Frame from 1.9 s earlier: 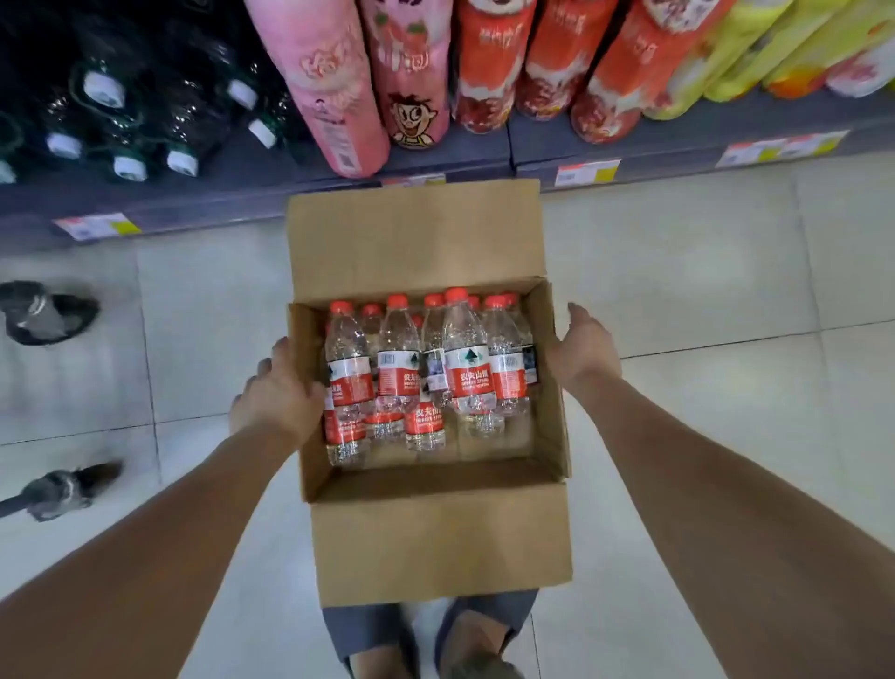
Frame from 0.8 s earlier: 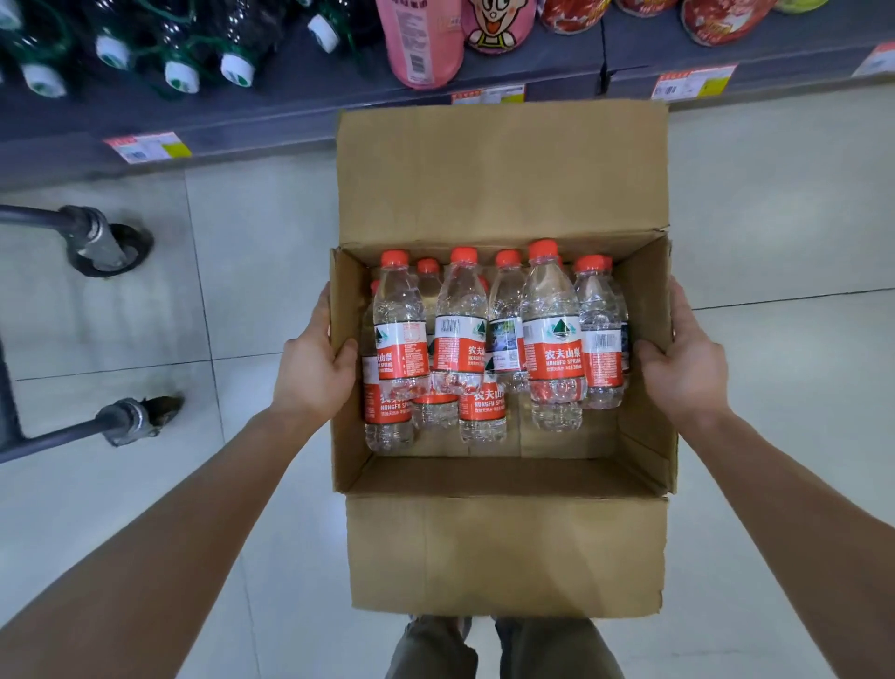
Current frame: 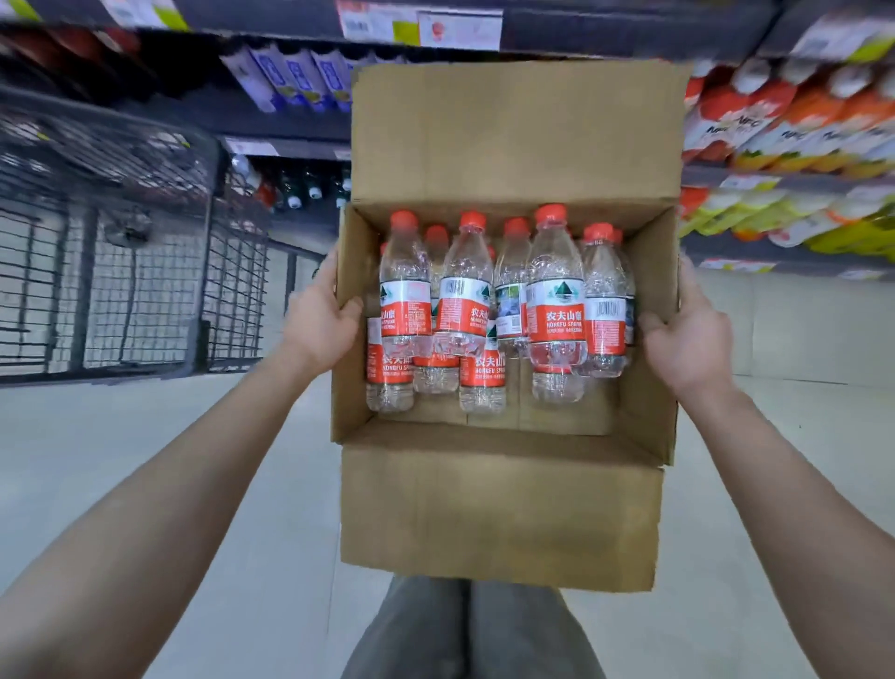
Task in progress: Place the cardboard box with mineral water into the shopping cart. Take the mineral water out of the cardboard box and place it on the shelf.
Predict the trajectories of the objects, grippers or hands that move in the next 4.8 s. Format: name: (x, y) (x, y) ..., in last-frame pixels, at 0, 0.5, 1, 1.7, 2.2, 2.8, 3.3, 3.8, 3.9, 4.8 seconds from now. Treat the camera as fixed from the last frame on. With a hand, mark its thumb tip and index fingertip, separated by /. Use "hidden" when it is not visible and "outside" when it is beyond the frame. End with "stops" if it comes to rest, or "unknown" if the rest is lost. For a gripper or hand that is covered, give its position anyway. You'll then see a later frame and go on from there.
open cardboard box: (503, 333) (321, 326) outside outside outside (69, 278) (103, 278) stops
red-capped water bottle: (555, 297) (555, 297) (555, 297) (555, 297) (555, 297) (555, 297) (555, 297) (555, 297) (115, 246) outside
red-capped water bottle: (603, 305) (603, 305) (603, 305) (603, 305) (603, 305) (603, 305) (603, 305) (603, 305) (173, 259) (63, 231)
left hand: (352, 296)/(349, 243) (68, 280)/(21, 170) outside outside outside outside (22, 266)/(22, 239) (94, 224)/(97, 218) (115, 229)/(112, 227) outside
right hand: (651, 318)/(681, 256) (582, 246)/(613, 104) (78, 312)/(25, 144) outside (46, 220)/(50, 145) (175, 264)/(182, 219) (194, 261)/(212, 226) (153, 241)/(187, 243) (155, 244)/(185, 249) (43, 223)/(69, 204)

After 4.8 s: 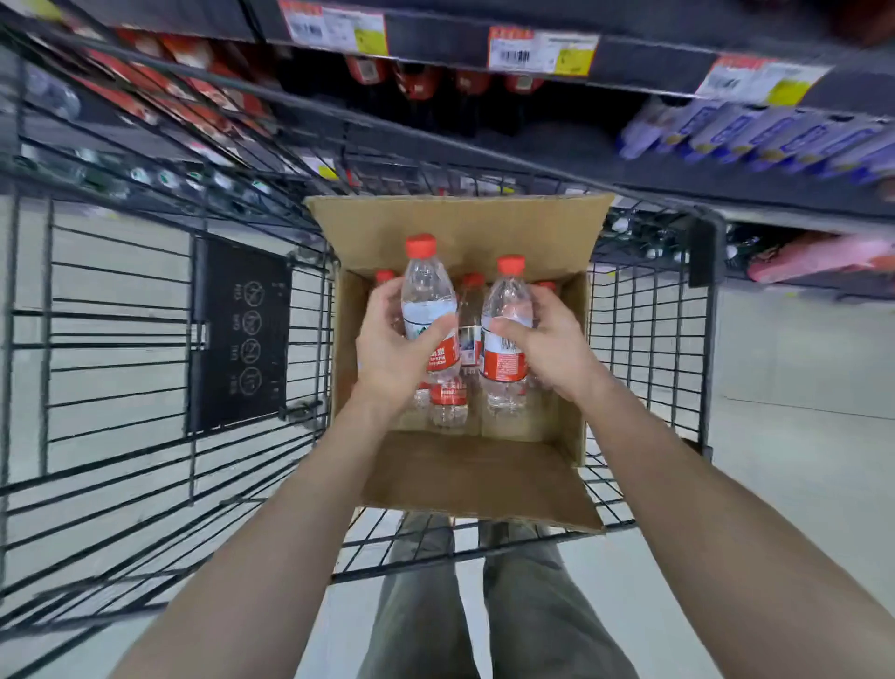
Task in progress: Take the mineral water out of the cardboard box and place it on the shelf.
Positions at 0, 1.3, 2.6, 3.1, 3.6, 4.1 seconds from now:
red-capped water bottle: (431, 311) hidden hidden hidden outside outside
red-capped water bottle: (506, 333) hidden hidden hidden outside outside

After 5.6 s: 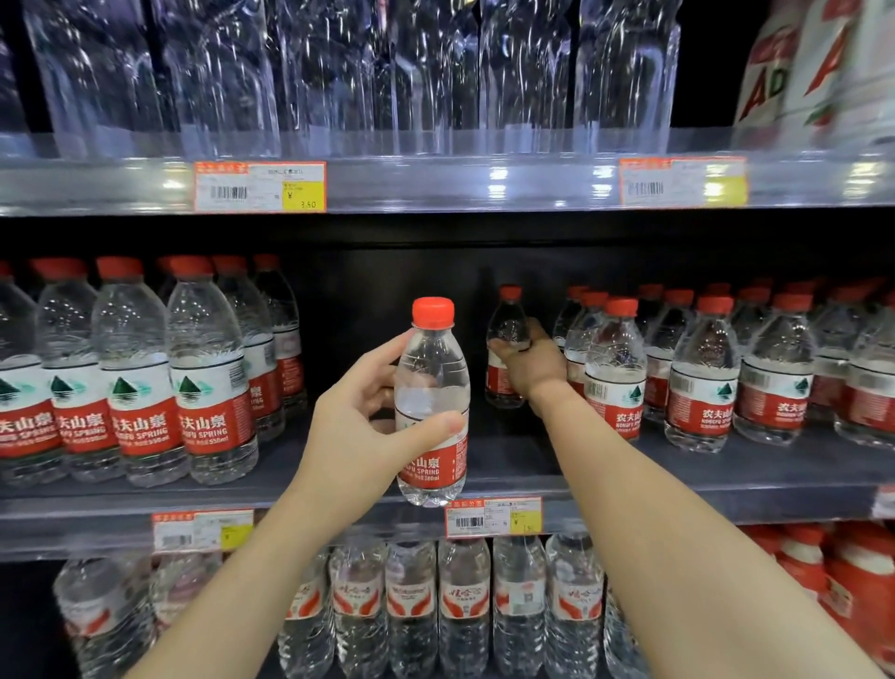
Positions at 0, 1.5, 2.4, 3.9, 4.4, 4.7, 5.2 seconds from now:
red-capped water bottle: (432, 406) (510, 380) (521, 363) (525, 354) (525, 354) (525, 354) hidden
red-capped water bottle: (508, 350) (520, 320) (520, 320) hidden hidden hidden hidden
left hand: (450, 426)/(424, 337) (529, 384)/(493, 338) (519, 390)/(500, 337) (447, 390)/(427, 344) unknown
right hand: (487, 338)/(518, 323) (508, 410)/(527, 375) (530, 403)/(545, 369) (582, 381)/(568, 351) unknown

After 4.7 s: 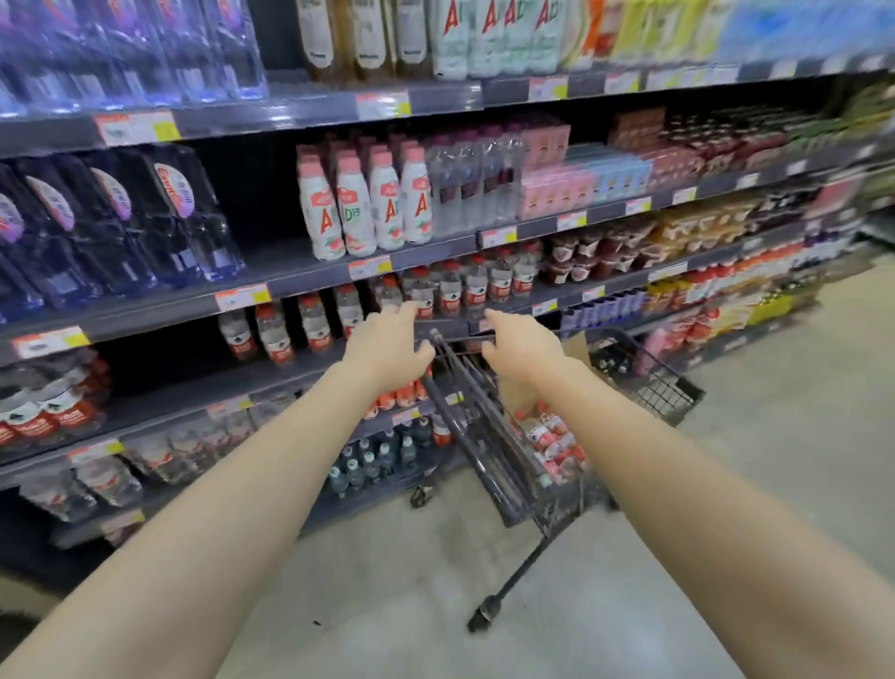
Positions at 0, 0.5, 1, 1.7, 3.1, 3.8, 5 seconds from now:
red-capped water bottle: hidden (549, 439) (549, 439) (549, 439) (551, 414) (518, 352) (170, 427)
red-capped water bottle: hidden (568, 430) (568, 430) (568, 430) (570, 398) (543, 326) (262, 353)
left hand: (432, 339)/(417, 300) (588, 343)/(569, 316) (575, 349)/(554, 341) (563, 383)/(543, 388) (569, 395)/(546, 389) (546, 342)/(519, 327) (216, 408)/(117, 382)
right hand: (486, 336)/(487, 303) (649, 352)/(638, 343) (619, 339)/(614, 338) (583, 373)/(586, 379) (571, 390)/(567, 377) (554, 323)/(541, 304) (250, 374)/(234, 316)

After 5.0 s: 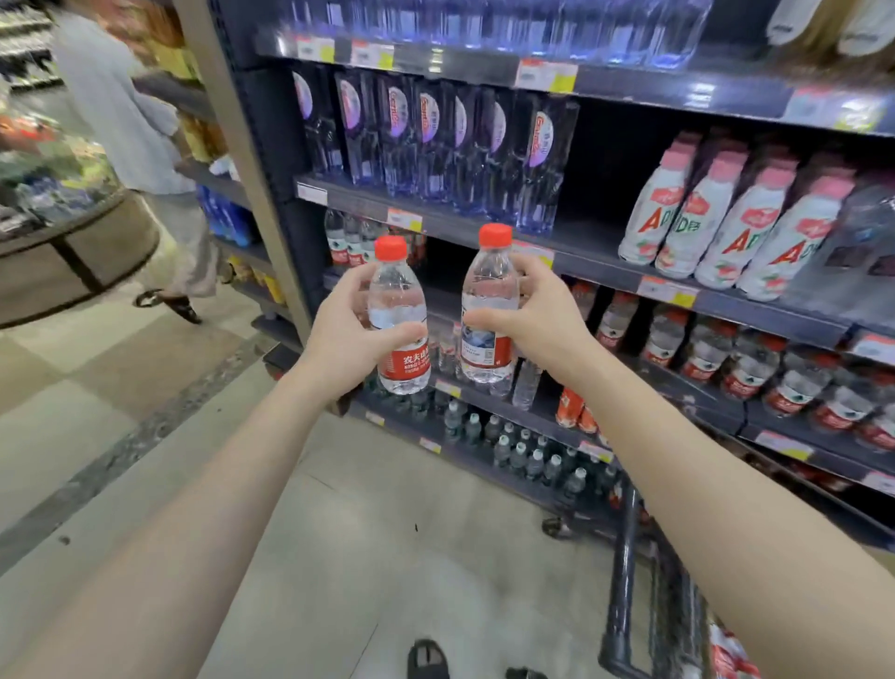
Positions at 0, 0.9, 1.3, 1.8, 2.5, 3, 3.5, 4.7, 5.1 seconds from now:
red-capped water bottle: (399, 319) (359, 256) (393, 292) (427, 328) (440, 309) (446, 299) (467, 280) (488, 265) (488, 265)
red-capped water bottle: (489, 308) (416, 266) (453, 301) (479, 308) (505, 292) stops
left hand: (426, 327)/(389, 267) (373, 271)/(374, 239) (402, 306)/(409, 277) (439, 330)/(439, 303) (451, 310)/(453, 284) (457, 299)/(457, 272) (480, 284)/(476, 255) (494, 284)/(492, 259) (494, 282)/(494, 260)
right hand: (465, 318)/(490, 265) (402, 273)/(421, 243) (439, 302)/(463, 281) (467, 309)/(480, 296) (490, 290)/(521, 274) (492, 289)/(521, 275) (490, 306)/(505, 294) (491, 314)/(503, 292) (490, 315)/(498, 292)

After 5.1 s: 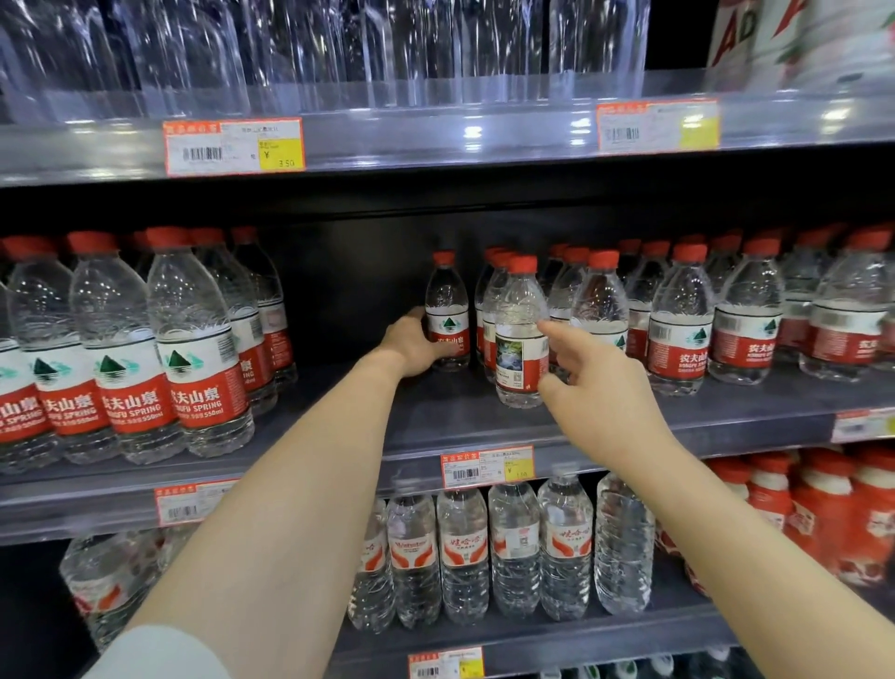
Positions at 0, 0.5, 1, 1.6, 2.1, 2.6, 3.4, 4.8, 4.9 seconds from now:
left hand: (464, 348)/(438, 319) (441, 344)/(404, 317) (404, 380)/(391, 349) (374, 358)/(379, 308) unknown
right hand: (549, 373)/(539, 313) (546, 385)/(536, 317) (498, 392)/(488, 345) (537, 300)/(517, 288) unknown

